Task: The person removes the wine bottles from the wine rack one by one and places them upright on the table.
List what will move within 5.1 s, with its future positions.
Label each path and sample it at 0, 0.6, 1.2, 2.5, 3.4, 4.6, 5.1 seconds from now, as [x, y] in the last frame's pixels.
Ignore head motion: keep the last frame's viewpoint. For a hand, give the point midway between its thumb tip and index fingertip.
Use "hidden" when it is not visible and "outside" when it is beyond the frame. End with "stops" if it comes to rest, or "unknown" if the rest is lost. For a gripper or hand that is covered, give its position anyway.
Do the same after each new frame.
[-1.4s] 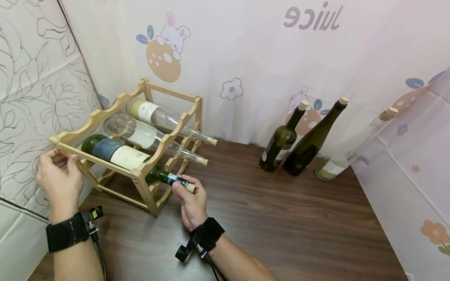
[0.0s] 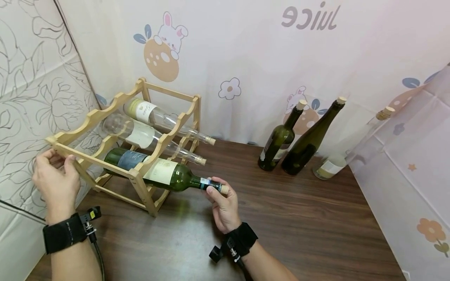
green wine bottle with blue and cream label: [161, 172] [172, 173] [196, 175] [247, 189] [249, 157] [252, 140] [253, 140]
right hand: [217, 185] [228, 184] [254, 180] [297, 172] [278, 132] [272, 113] [273, 111]

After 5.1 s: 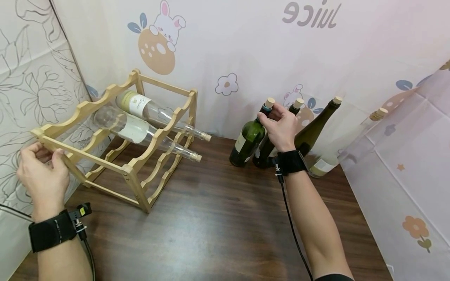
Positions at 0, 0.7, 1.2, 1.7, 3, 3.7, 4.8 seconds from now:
right hand: [271, 108] [269, 103] [270, 103] [270, 103] [278, 112] [263, 130] [238, 145]

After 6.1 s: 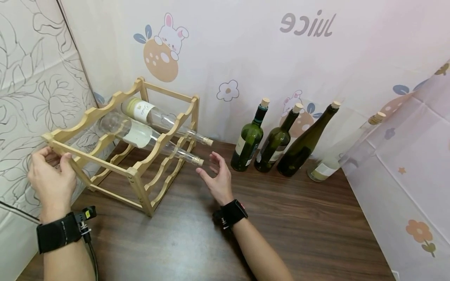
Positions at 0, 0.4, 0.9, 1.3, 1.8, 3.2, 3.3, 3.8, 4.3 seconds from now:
clear bottle with pale label: [146, 136] [146, 136] [146, 136] [146, 136] [146, 137] [158, 142] [160, 143] [168, 146] [173, 147]
right hand: [211, 161] [203, 163] [197, 161] [193, 160] [194, 154] [209, 158] [210, 158] [221, 160] [225, 162]

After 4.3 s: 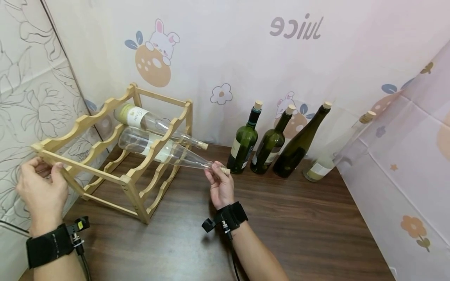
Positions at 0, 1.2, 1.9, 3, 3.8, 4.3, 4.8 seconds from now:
clear bottle with pale label: [168, 152] [185, 156] [196, 159] [236, 167] [271, 173] [297, 172] [322, 174]
right hand: [221, 165] [240, 167] [252, 169] [297, 165] [321, 153] [343, 149] [363, 147]

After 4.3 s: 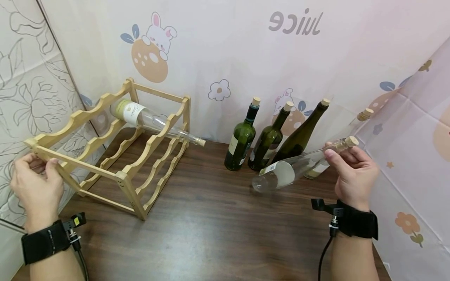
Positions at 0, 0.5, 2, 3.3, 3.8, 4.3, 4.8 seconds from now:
clear bottle with pale label: [294, 169] [319, 171] [327, 171] stops
right hand: [340, 147] [361, 145] [361, 140] [362, 158] [303, 160] [267, 159] [236, 153]

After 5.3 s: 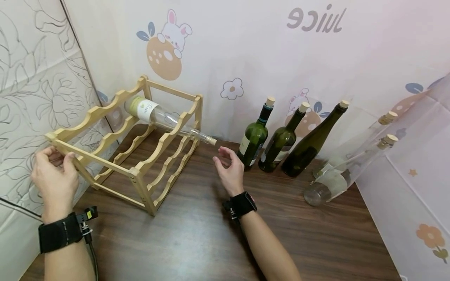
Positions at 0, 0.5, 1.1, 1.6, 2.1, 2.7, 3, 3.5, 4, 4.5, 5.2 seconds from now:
clear bottle with white and gold label: [164, 117] [164, 117] [164, 117] [164, 118] [167, 119] [181, 122] [189, 126] [203, 130] [209, 135] [219, 139] [237, 154]
right hand: [224, 153] [210, 151] [206, 143] [210, 133] [214, 133] [228, 140] [236, 143] [249, 151] [259, 155] [271, 157] [294, 157]

